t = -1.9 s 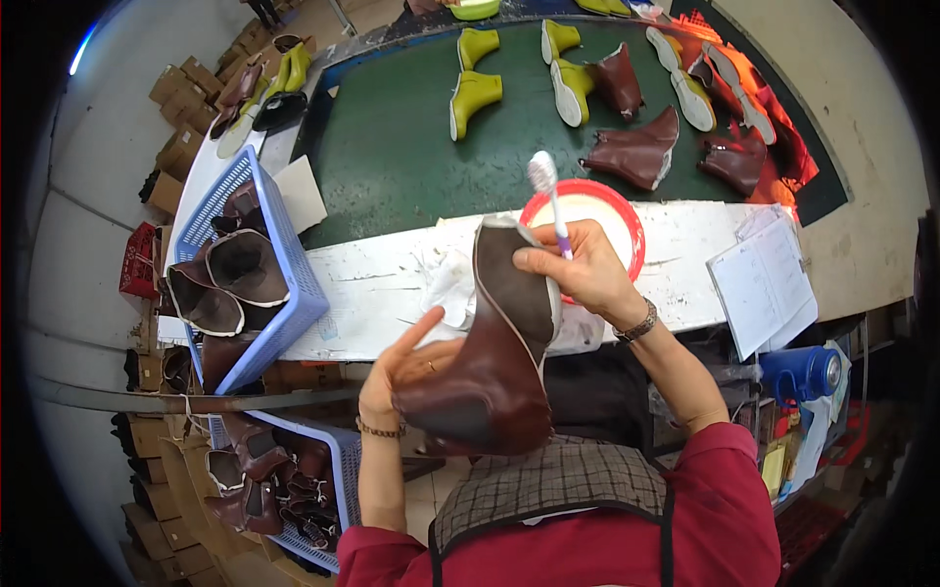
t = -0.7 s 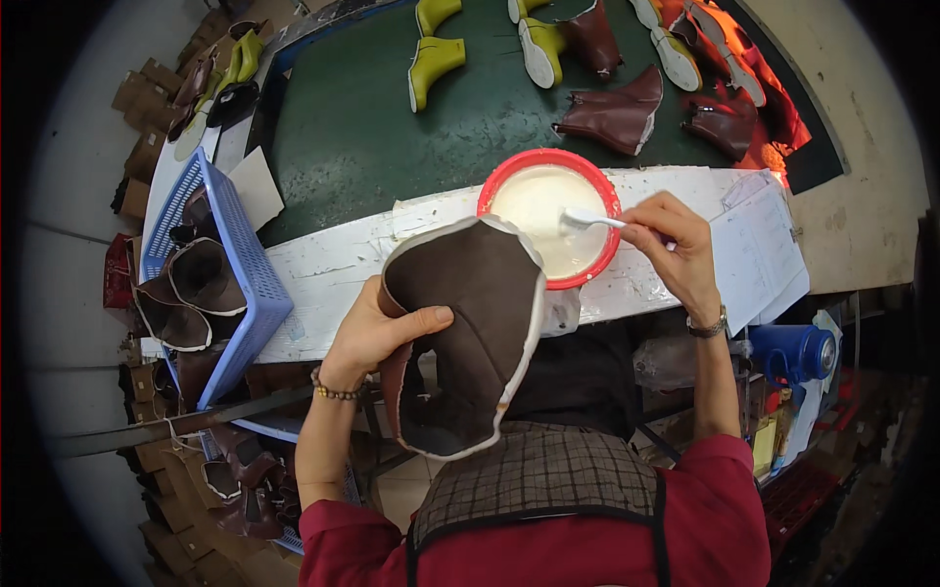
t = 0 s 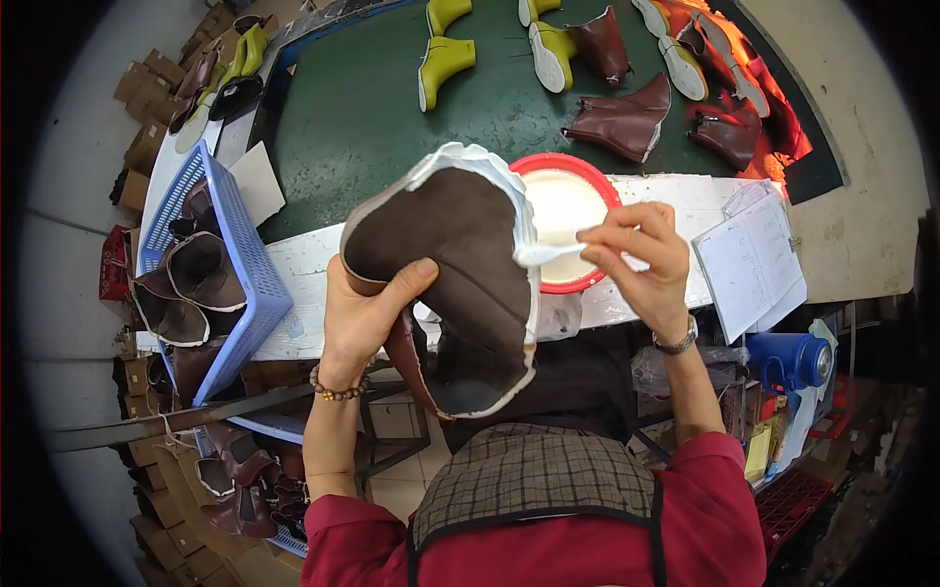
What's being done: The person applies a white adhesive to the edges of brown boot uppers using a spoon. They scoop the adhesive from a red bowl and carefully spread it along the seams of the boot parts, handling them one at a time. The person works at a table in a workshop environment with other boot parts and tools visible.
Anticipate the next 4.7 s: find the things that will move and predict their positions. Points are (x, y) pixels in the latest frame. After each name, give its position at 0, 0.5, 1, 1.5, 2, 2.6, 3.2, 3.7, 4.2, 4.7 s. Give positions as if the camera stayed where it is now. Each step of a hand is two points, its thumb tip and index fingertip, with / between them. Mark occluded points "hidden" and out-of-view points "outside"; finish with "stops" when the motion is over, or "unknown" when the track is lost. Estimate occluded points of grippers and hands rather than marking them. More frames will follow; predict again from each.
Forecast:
white and purple toothbrush: (576, 249) (540, 234) (460, 281) (536, 221) (633, 218) (613, 213) (571, 279) (627, 209) (570, 204) (533, 194)
brown leather boot upper: (448, 279) (468, 364) (404, 198) (424, 191) (461, 198) (458, 171) (505, 144) (427, 238) (461, 288) (529, 315)
left hand: (433, 268)/(422, 225) (460, 340)/(471, 290) (393, 172)/(373, 147) (454, 262)/(355, 213) (443, 268)/(379, 233) (482, 272)/(348, 243) (466, 202)/(441, 184) (359, 294)/(355, 245) (383, 282)/(367, 241) (460, 325)/(471, 298)
right hand: (587, 255)/(590, 236) (557, 231)/(554, 214) (460, 303)/(455, 251) (532, 244)/(536, 208) (637, 230)/(636, 221) (621, 221)/(629, 198) (589, 287)/(591, 272) (637, 217)/(639, 209) (591, 206)/(591, 195) (560, 196)/(561, 180)

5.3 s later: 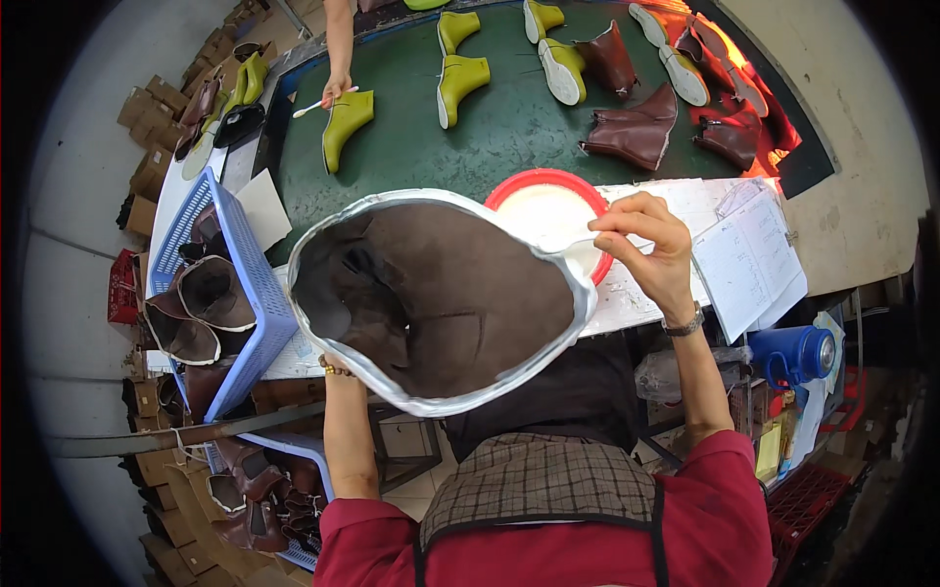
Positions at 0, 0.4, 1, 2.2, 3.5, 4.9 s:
white and purple toothbrush: (585, 241) (628, 178) (642, 193) (643, 182) (604, 243) (542, 262)
brown leather boot upper: (438, 301) (424, 174) (491, 40) (528, 42) stops
brown leather boot upper: hidden hidden hidden (250, 467) (377, 294) (426, 277)
left hand: (369, 290)/(352, 260) (405, 230)/(400, 208) (507, 70)/(505, 67) (235, 480)/(242, 478) (382, 250)/(348, 223) (413, 218)/(414, 222)
right hand: (596, 242)/(598, 227) (637, 197)/(626, 197) (643, 213)/(636, 214) (643, 190)/(639, 205) (621, 248)/(625, 241) (556, 264)/(553, 245)

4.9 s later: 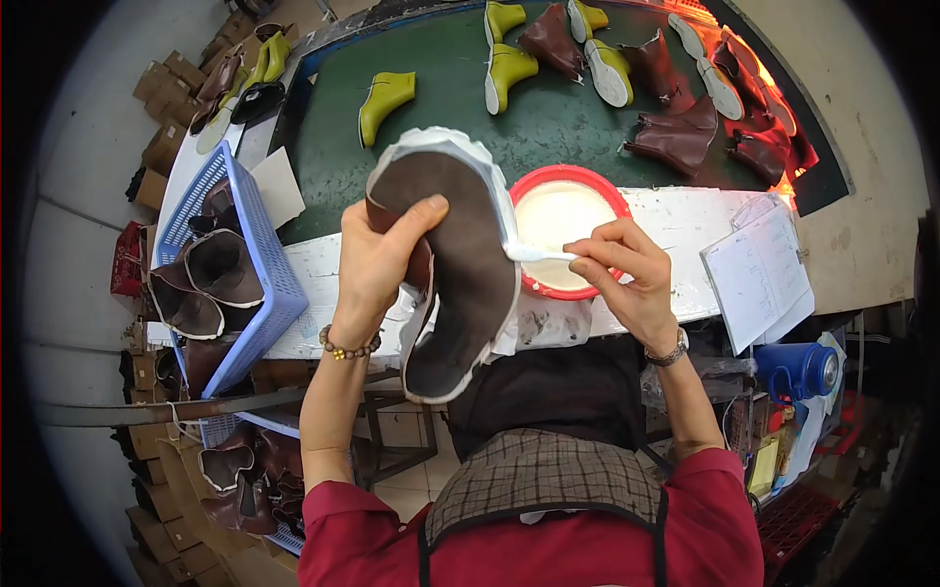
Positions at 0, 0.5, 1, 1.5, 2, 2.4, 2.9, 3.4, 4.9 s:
white and purple toothbrush: (564, 255) (493, 244) (625, 240) (630, 214) (604, 253) (583, 285) (631, 233) (608, 238) (671, 201)
brown leather boot upper: (448, 261) (428, 141) (440, 186) (535, 215) (489, 155) (479, 130) (446, 255) (472, 271) (540, 93)
left hand: (440, 200)/(439, 205) (441, 180)/(383, 116) (436, 260)/(382, 195) (495, 293)/(456, 219) (489, 242)/(389, 182) (472, 212)/(406, 172) (397, 326)/(409, 285) (405, 320)/(427, 271) (503, 152)/(511, 130)
right hand: (577, 259)/(576, 239) (479, 248)/(479, 226) (635, 246)/(636, 231) (640, 225)/(638, 214) (618, 262)/(622, 241) (608, 294)/(607, 281) (641, 242)/(644, 235) (627, 247)/(627, 233) (669, 218)/(663, 214)

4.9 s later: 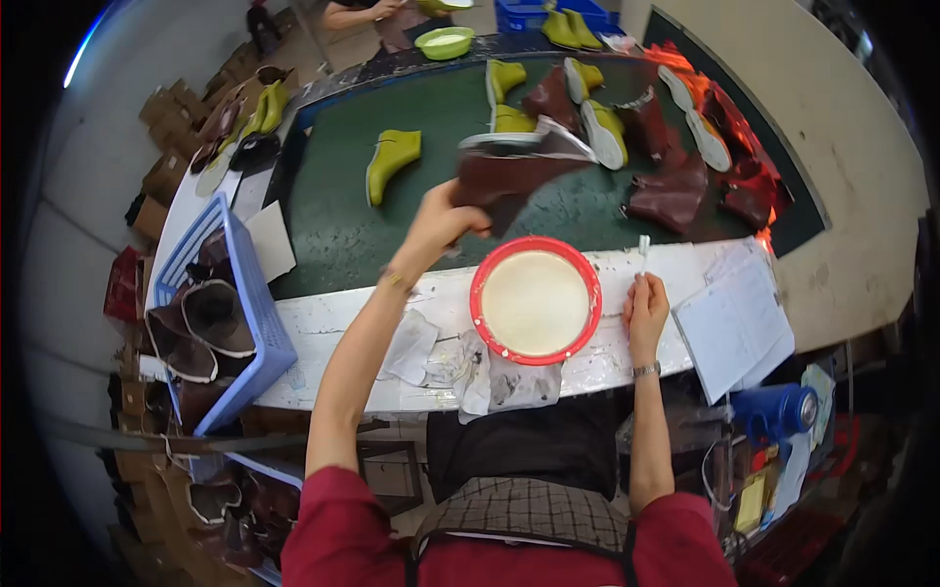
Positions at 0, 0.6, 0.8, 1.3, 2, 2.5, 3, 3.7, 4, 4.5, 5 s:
white and purple toothbrush: (643, 261) (648, 266) (632, 260) (639, 267) (603, 311) (605, 311) (524, 313) (501, 334) (589, 316) (598, 316) (538, 329)
brown leather boot upper: (511, 169) (551, 207) stops
brown leather boot upper: (181, 343) (181, 343) (162, 339) (119, 260) (358, 327) (399, 350) (442, 401) (388, 314) (371, 325) (376, 332) (423, 319)
left hand: (478, 223)/(487, 201) (239, 252)/(208, 244) (182, 340)/(167, 342) (115, 334)/(119, 310) (368, 295)/(341, 272) (393, 317)/(394, 307) (447, 368)/(442, 358) (370, 289)/(368, 278) (373, 315)/(332, 270) (375, 400)/(344, 337) (409, 390)/(373, 326)
right hand: (641, 279)/(636, 275) (647, 279)/(641, 278) (636, 277)/(630, 276) (641, 279)/(636, 278) (620, 319)/(621, 310) (618, 315)/(621, 309) (540, 319)/(537, 305) (524, 333)/(522, 317) (602, 319)/(606, 313) (611, 320)/(614, 314) (554, 339)/(554, 325)

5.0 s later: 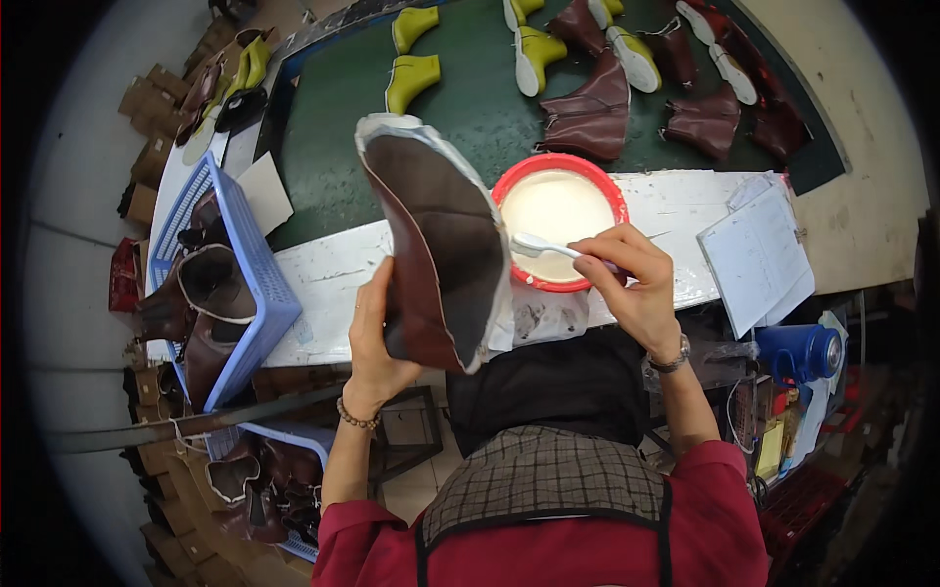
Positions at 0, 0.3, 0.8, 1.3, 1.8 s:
white and purple toothbrush: (567, 251) (576, 168) (594, 203) (589, 248) (565, 279)
brown leather boot upper: (438, 247) (492, 272) (467, 221) (446, 199) (400, 160)
left hand: (426, 329)/(381, 260) (457, 361)/(430, 286) (463, 312)/(393, 229) (466, 300)/(383, 222) (436, 253)/(347, 216)
right hand: (585, 262)/(583, 245) (590, 184)/(590, 169) (600, 215)/(603, 191) (601, 247)/(603, 227) (582, 283)/(582, 260)

